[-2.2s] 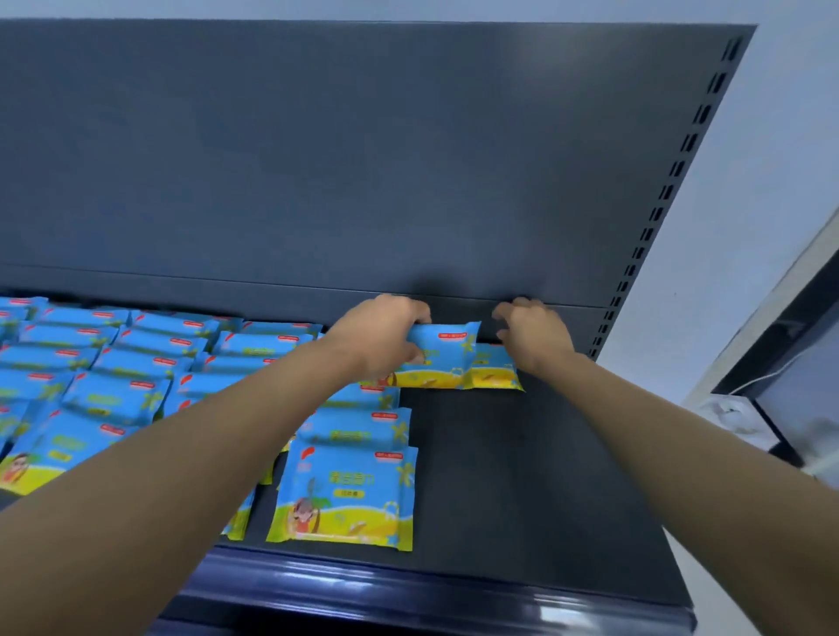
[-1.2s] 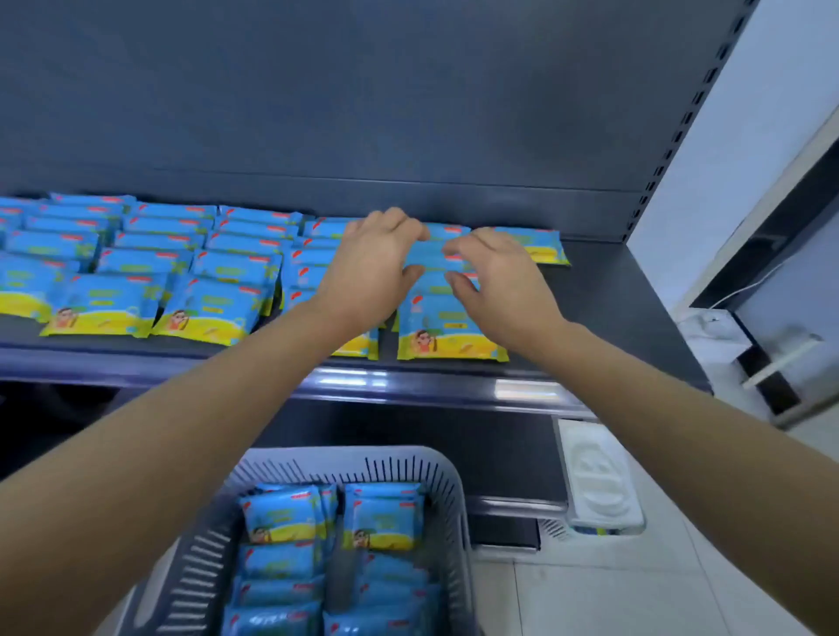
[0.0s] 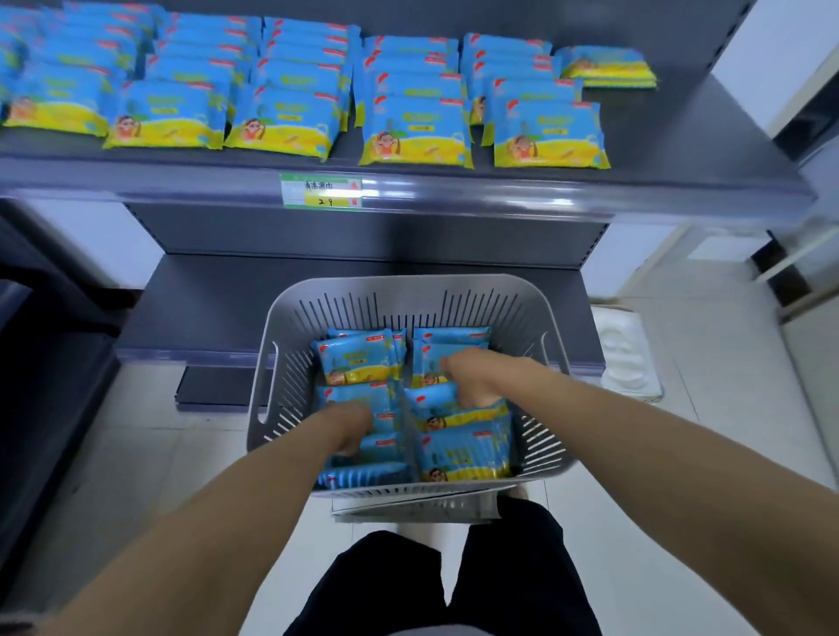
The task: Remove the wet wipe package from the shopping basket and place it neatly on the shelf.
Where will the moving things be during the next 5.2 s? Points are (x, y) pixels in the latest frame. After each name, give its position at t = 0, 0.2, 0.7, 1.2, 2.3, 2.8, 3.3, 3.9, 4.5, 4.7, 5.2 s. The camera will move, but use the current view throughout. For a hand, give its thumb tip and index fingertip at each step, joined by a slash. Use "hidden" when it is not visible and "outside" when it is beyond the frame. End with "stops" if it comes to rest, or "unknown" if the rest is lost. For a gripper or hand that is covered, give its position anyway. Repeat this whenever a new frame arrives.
blue and yellow wet wipe pack: (455, 404) (467, 348) (673, 61) (652, 72) (621, 68) (621, 68) (621, 68) (621, 68) (621, 68) hidden hidden
blue and yellow wet wipe pack: (363, 446) (369, 399) (584, 100) (671, 63) (640, 103) (640, 103) (640, 103) (640, 103) (640, 103) hidden hidden
blue and yellow wet wipe pack: (464, 452) (464, 452) (464, 452) (464, 452) (464, 452) (464, 452) (464, 452) (466, 447) (581, 180) (715, 59) (675, 95)
blue and yellow wet wipe pack: (363, 476) (363, 476) (363, 476) (363, 476) (363, 476) (363, 476) (363, 476) (369, 465) (461, 257) (596, 130) (717, 76)
left hand: (345, 440)/(356, 427) (356, 401)/(356, 384) (546, 123)/(536, 79) (657, 59)/(651, 47) (636, 33)/(636, 5) (433, 225)/(431, 206) (369, 422)/(371, 394) (366, 465)/(360, 442) (455, 259)/(439, 228) (567, 147)/(555, 101) (686, 84)/(681, 57)
right hand: (466, 390)/(457, 382) (485, 325)/(468, 319) (688, 41)/(673, 17) (662, 70)/(646, 46) outside (454, 224)/(443, 209) (455, 440)/(454, 422) (468, 435)/(468, 416) (591, 158)/(566, 143) (735, 33)/(714, 11) (667, 91)/(684, 78)

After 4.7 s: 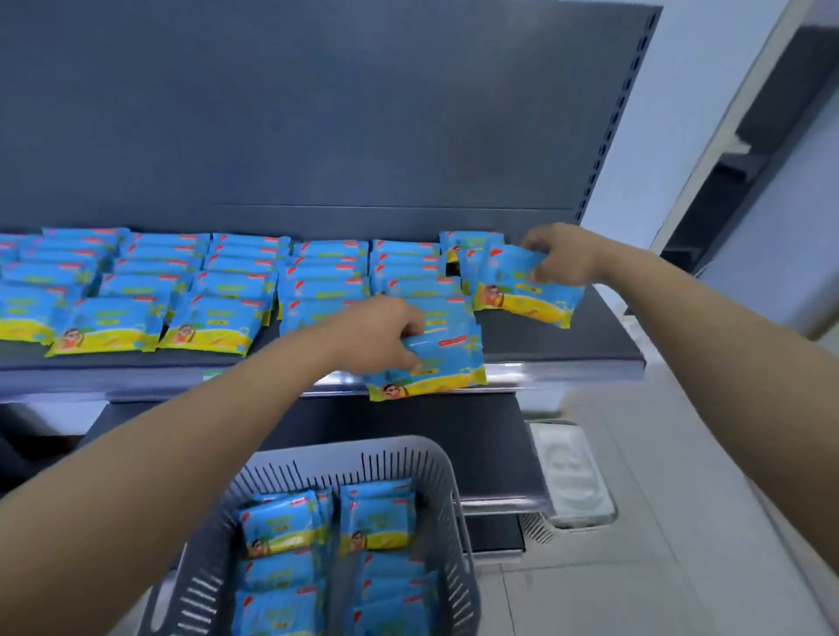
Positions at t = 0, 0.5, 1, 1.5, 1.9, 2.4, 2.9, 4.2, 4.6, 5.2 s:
blue and yellow wet wipe pack: (528, 287) (528, 287) (508, 273) (508, 273) (508, 273) (508, 273) (508, 273) hidden hidden hidden
blue and yellow wet wipe pack: (427, 363) (527, 303) (518, 300) (511, 309) (511, 309) (511, 309) (511, 309) hidden hidden hidden
blue and yellow wet wipe pack: (393, 619) (393, 619) (393, 619) (393, 619) (393, 619) (393, 619) (387, 581) (512, 296) stops
blue and yellow wet wipe pack: (278, 612) (278, 612) (278, 612) (278, 612) (278, 612) (278, 612) (280, 619) (473, 314) (526, 304) (526, 332)
left hand: (417, 365)/(396, 344) (511, 303)/(500, 290) (522, 289)/(513, 281) (479, 280)/(475, 258) (316, 428)/(314, 410) (272, 607)/(283, 565) (275, 605)/(282, 586) (455, 319)/(450, 300) (507, 310)/(503, 288) (477, 298)/(473, 278)
right hand: (535, 274)/(523, 255) (522, 284)/(532, 276) (519, 242)/(513, 244) (507, 236)/(500, 231) (344, 429)/(340, 415) (389, 624)/(397, 597) (393, 574)/(390, 554) (515, 289)/(506, 265) (542, 255)/(532, 239) (522, 264)/(513, 252)

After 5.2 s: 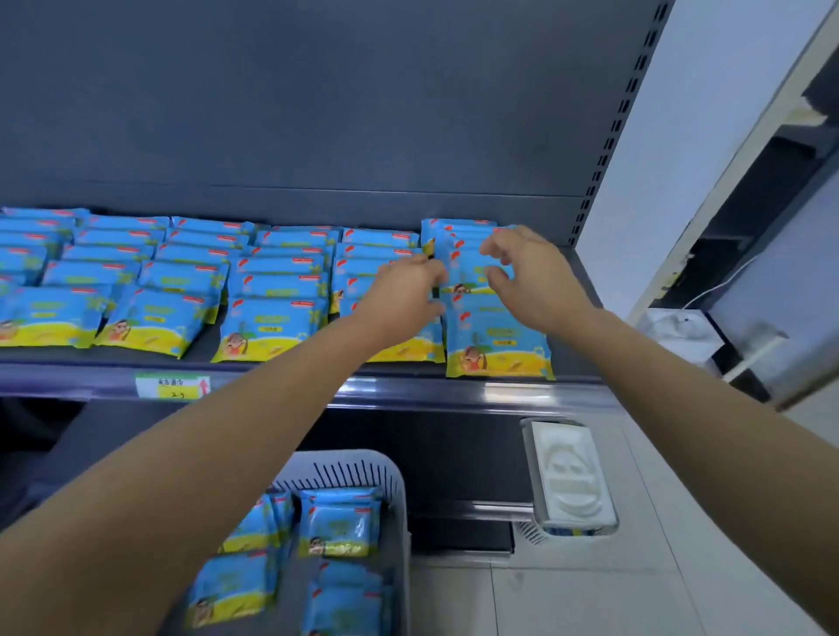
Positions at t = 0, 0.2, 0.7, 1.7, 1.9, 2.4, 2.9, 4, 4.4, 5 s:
blue and yellow wet wipe pack: (338, 528) (338, 528) (329, 525) (298, 397) (275, 324) (263, 322) (263, 320) (259, 329) stops
blue and yellow wet wipe pack: (252, 525) (252, 525) (244, 520) (243, 467) (224, 418) (116, 333) (132, 318) stops
blue and yellow wet wipe pack: hidden hidden hidden (229, 521) (229, 521) (229, 521) (229, 521) (229, 521) (249, 519) (249, 540)
left hand: (440, 301)/(440, 277) (339, 354)/(337, 336) (210, 530)/(220, 494) (188, 456)/(199, 453) (164, 410)/(175, 400) (57, 340)/(55, 324) (90, 307)/(102, 287) (208, 517)/(229, 488) (227, 522)/(251, 485) (224, 528)/(245, 502)
right hand: (492, 265)/(485, 249) (386, 338)/(384, 321) (318, 521)/(318, 490) (307, 433)/(289, 393) (280, 323)/(256, 278) (259, 308)/(232, 278) (246, 293)/(240, 253) (293, 528)/(309, 504) (325, 555)/(342, 508) (343, 528)/(341, 504)

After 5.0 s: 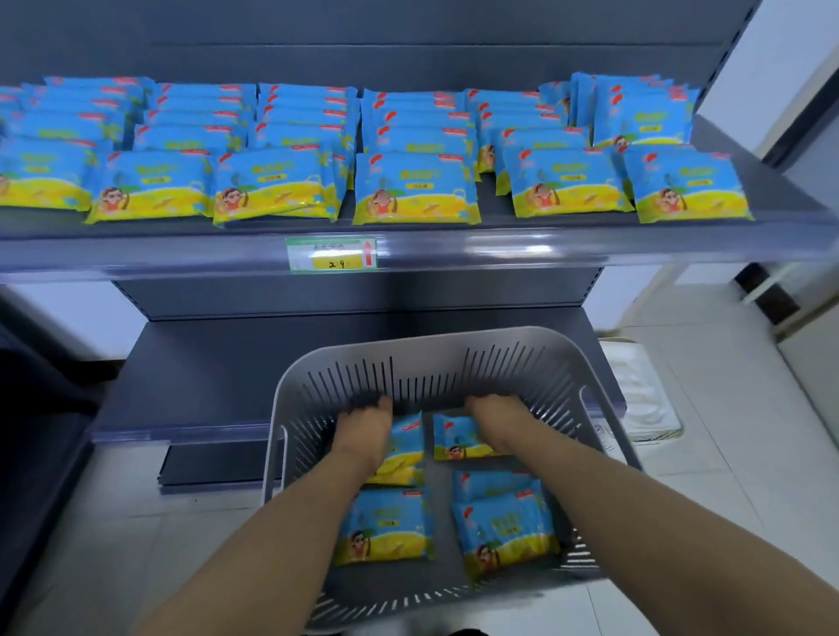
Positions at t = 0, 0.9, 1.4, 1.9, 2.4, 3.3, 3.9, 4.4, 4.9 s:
blue and yellow wet wipe pack: (468, 435) (561, 186) (529, 153) (539, 176) stops
blue and yellow wet wipe pack: (391, 443) (429, 164) (421, 175) (420, 188) (422, 164) (409, 188) stops
blue and yellow wet wipe pack: (506, 531) (506, 531) (506, 531) (506, 531) (506, 531) (505, 530) (481, 421) (244, 156) (139, 189)
blue and yellow wet wipe pack: hidden (383, 439) (383, 439) (383, 439) (383, 439) (389, 455) (385, 428) (83, 179) outside
left hand: (369, 430)/(380, 406) (383, 157)/(390, 138) (386, 164)/(389, 140) (400, 165)/(408, 154) (401, 156)/(396, 97) (379, 459)/(382, 418) (372, 414)/(381, 382) (28, 184)/(21, 157) outside
right hand: (488, 422)/(475, 403) (569, 182)/(559, 143) (555, 159)/(548, 105) (540, 186)/(537, 142) (535, 199)/(518, 187) (518, 518)/(501, 488) (495, 409)/(475, 404) (265, 144)/(245, 102) (121, 164)/(112, 140)

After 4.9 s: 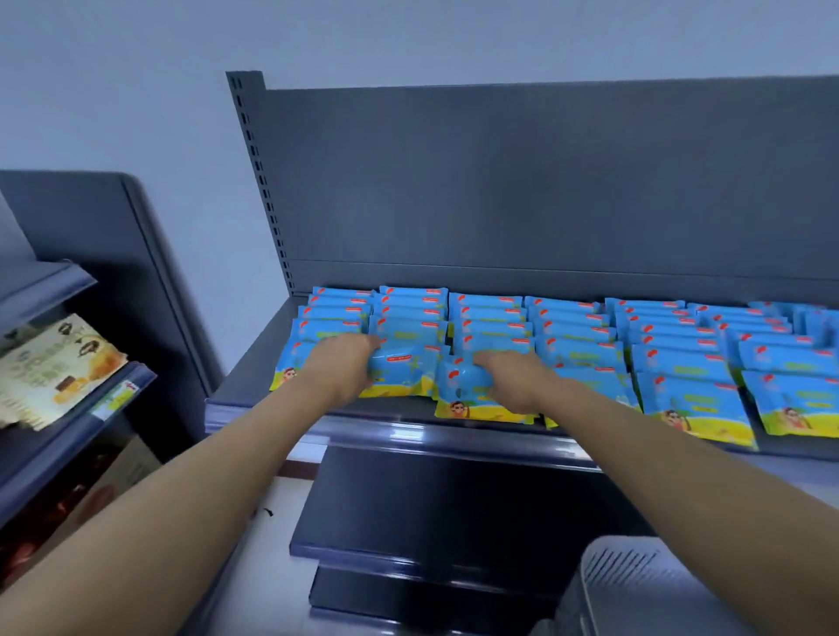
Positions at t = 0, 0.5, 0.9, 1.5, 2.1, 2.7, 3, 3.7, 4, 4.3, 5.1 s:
blue and yellow wet wipe pack: (482, 391) (482, 372) (491, 386) (491, 386) (491, 386) (491, 386) hidden hidden hidden hidden hidden
blue and yellow wet wipe pack: outside outside outside outside outside (797, 602) (674, 452) (390, 375) (394, 381) stops
blue and yellow wet wipe pack: outside outside outside outside outside (672, 577) (566, 454) (303, 371) (313, 375) (308, 380) (306, 378)
left hand: (366, 372)/(368, 357) (394, 372)/(398, 352) (405, 369)/(400, 323) outside/(701, 605) outside (666, 557)/(665, 548) (566, 439)/(564, 416) (289, 361)/(302, 346) (306, 366)/(319, 349) (302, 389)/(322, 334) (296, 376)/(314, 313)
right hand: (493, 381)/(475, 358) (490, 364)/(486, 330) (528, 374)/(517, 357) outside/(737, 606) outside (794, 595)/(750, 557) (670, 448)/(644, 402) (394, 377)/(398, 356) (399, 383)/(400, 362) (390, 384)/(392, 346) (327, 295)/(353, 273)

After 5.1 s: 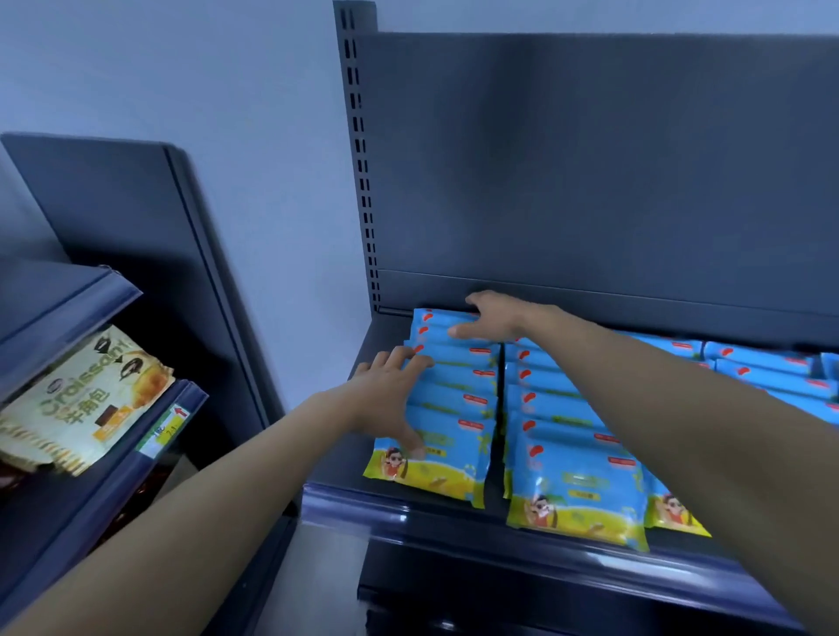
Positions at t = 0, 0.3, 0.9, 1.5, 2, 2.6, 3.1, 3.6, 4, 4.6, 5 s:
blue and yellow wet wipe pack: (578, 490) (578, 490) (578, 490) (578, 490) (578, 490) (578, 490) (578, 490) (581, 496) (572, 480) (570, 429) (568, 370)
blue and yellow wet wipe pack: (431, 452) (434, 432) (439, 346) (448, 342) (442, 342) stops
row of blue wet wipe packs: (452, 361) (453, 355) (443, 296) stops
row of blue wet wipe packs: (553, 393) (553, 393) (553, 393) (553, 393) (553, 393) (553, 393) (553, 393) (565, 382) (563, 380) (565, 349) (553, 311)
left hand: (425, 455)/(434, 357) (430, 433)/(428, 346) (433, 353)/(417, 297) (440, 352)/(412, 278) (431, 348)/(409, 278) (436, 345)/(404, 272) (443, 351)/(401, 277) (570, 494)/(568, 398) (551, 476)/(552, 381) (548, 430)/(541, 353) (548, 367)/(539, 311)
right hand: (449, 331)/(471, 296) (425, 333)/(465, 325) (454, 286)/(452, 272) (478, 299)/(472, 296) (481, 294)/(465, 297) (483, 292)/(469, 294) (492, 294)/(479, 292) (539, 348)/(554, 311) (523, 361)/(545, 338) (534, 348)/(548, 317) (603, 275)/(584, 274)

